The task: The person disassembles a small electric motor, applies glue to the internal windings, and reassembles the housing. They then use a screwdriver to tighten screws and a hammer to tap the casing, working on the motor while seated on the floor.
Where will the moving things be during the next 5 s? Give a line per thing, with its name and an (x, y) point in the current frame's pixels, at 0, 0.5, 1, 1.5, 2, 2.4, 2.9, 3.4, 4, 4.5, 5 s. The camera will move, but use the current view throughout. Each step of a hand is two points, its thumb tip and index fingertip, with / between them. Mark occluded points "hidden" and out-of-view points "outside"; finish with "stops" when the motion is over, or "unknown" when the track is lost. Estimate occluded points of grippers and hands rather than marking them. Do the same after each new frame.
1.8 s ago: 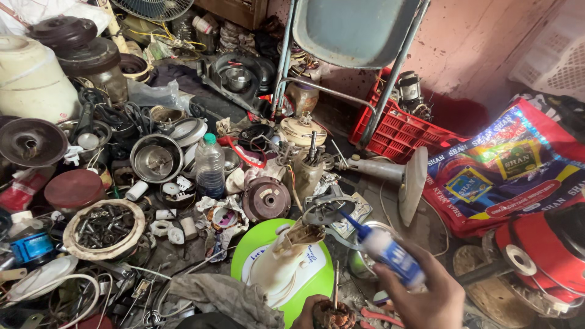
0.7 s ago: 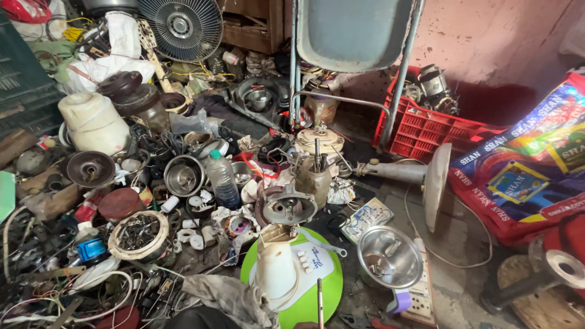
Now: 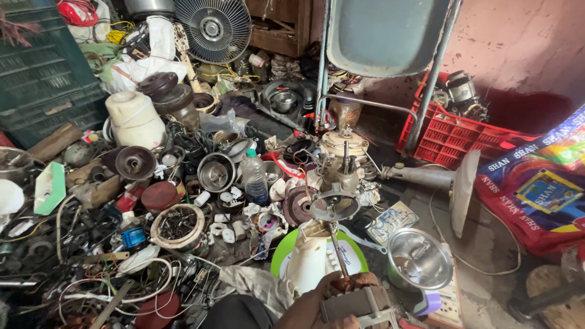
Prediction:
small electric fan motor with red lettering: (358, 306) (357, 283) (352, 272) (359, 262) (358, 260) (356, 256) (357, 252) (355, 252) (349, 230) (345, 222) (345, 214)
grey metal motor end bracket: (334, 207) (334, 207) (339, 203) (337, 204) (337, 204) (338, 205) (336, 204) (333, 201) (336, 199) (333, 197) (335, 194)
left hand: (348, 314)/(342, 276) (314, 177)/(330, 178) (327, 187)/(335, 187) (329, 187)/(344, 187) (328, 188)/(343, 187) (321, 185)/(341, 189) (316, 195)/(330, 186) (313, 190)/(328, 186) (317, 197)/(330, 191) (315, 195)/(333, 191) (320, 194)/(336, 191)
right hand: (355, 282)/(344, 265) (378, 268)/(356, 266) (355, 300)/(376, 256) (355, 306)/(377, 244) (357, 305)/(376, 243) (351, 301)/(375, 240) (355, 297)/(376, 234) (370, 283)/(370, 244) (344, 265)/(363, 218) (344, 258)/(367, 210) (342, 252)/(364, 196)

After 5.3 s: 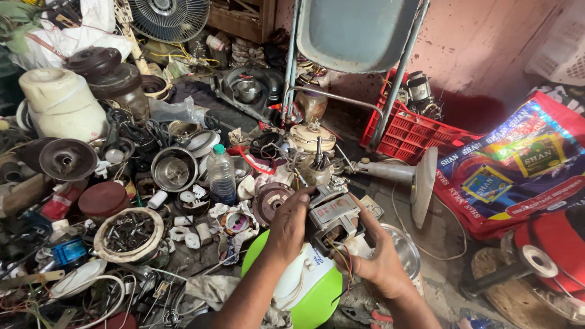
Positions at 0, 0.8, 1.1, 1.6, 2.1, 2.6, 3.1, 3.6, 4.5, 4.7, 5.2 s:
small electric fan motor with red lettering: (334, 218) (333, 220) (337, 227) (337, 226) (328, 212) (324, 222) (321, 216) (322, 204) (315, 205) (311, 205) (303, 201)
grey metal motor end bracket: (323, 196) (312, 204) (316, 211) (316, 209) (307, 199) (305, 207) (305, 207) (306, 197) (300, 198) (299, 198) (293, 193)
left hand: (304, 196)/(319, 190) (322, 214)/(324, 190) (328, 215)/(331, 192) (327, 217)/(328, 196) (337, 239)/(318, 186) (340, 245)/(305, 189) (341, 245)/(309, 190) (337, 235)/(311, 186) (334, 235)/(301, 187) stops
right hand: (341, 259)/(348, 201) (350, 258)/(347, 189) (362, 260)/(345, 190) (353, 260)/(346, 191) (370, 264)/(359, 189) (355, 288)/(348, 265) (352, 292)/(351, 283) (363, 280)/(361, 279) (342, 254)/(345, 258) (340, 254)/(341, 257) (304, 256)/(302, 258)

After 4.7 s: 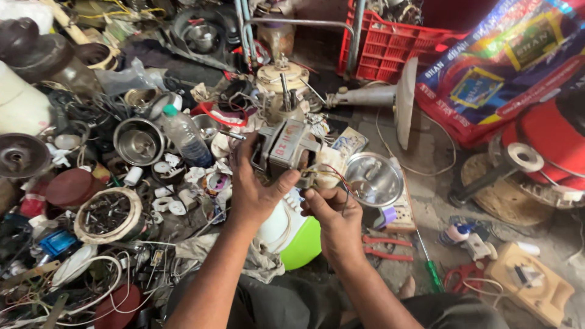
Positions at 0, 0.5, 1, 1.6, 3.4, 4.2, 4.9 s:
dirty grey cloth rag: (203, 249) (203, 249) (203, 249) (203, 249) hidden (214, 230) (73, 255)
left hand: (297, 175)/(257, 132) (294, 179)/(257, 134) (295, 174)/(257, 132) (296, 179)/(257, 134) (281, 158)/(253, 114) (197, 213)/(187, 212) outside
right hand: (312, 193)/(315, 196) (274, 203)/(273, 205) (304, 188)/(299, 193) (384, 268)/(394, 265) (303, 269)/(301, 266) (360, 254)/(361, 245) outside

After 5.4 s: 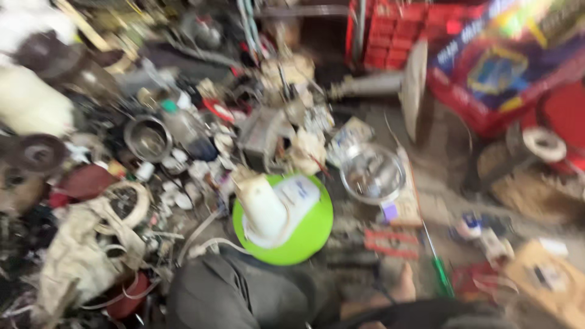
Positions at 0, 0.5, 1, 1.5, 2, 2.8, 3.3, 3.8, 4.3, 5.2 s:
small electric fan motor with red lettering: (267, 139) (267, 139) (267, 139) (267, 139) (267, 139) (269, 148) (268, 150) (261, 150) (259, 153) (263, 150)
yellow-handled screwdriver: (307, 285) (282, 194) (256, 95) (290, 109) (288, 108) (341, 138) (336, 137) (329, 130) (330, 133) (321, 132)
left hand: outside (256, 274)/(268, 257) (254, 103)/(255, 93) (280, 113)/(279, 101) (280, 114)/(275, 92) (283, 117)/(293, 116) (283, 117)/(293, 115) (288, 118)/(297, 114) (288, 117)/(297, 117) (283, 118)/(296, 116)

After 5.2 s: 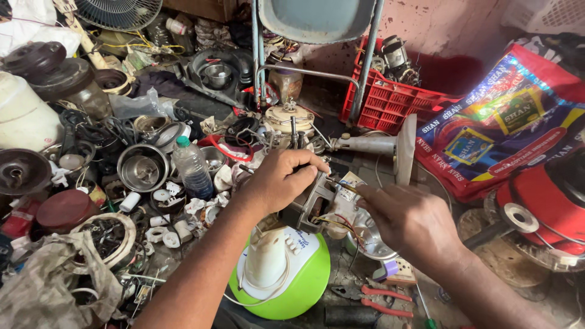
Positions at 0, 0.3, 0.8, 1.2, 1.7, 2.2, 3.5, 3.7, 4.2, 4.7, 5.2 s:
left hand: (315, 171)/(324, 170) (313, 172)/(324, 171) (320, 178)/(326, 173) (325, 182)/(326, 176) stops
right hand: (368, 199)/(364, 187) (363, 201)/(362, 192) (365, 197)/(367, 190) (366, 204)/(365, 202) (362, 205)/(362, 202) (360, 203)/(359, 200) (363, 206)/(363, 200) (362, 206)/(364, 195) (362, 203)/(360, 197) (360, 201)/(363, 192) (360, 202)/(363, 193)

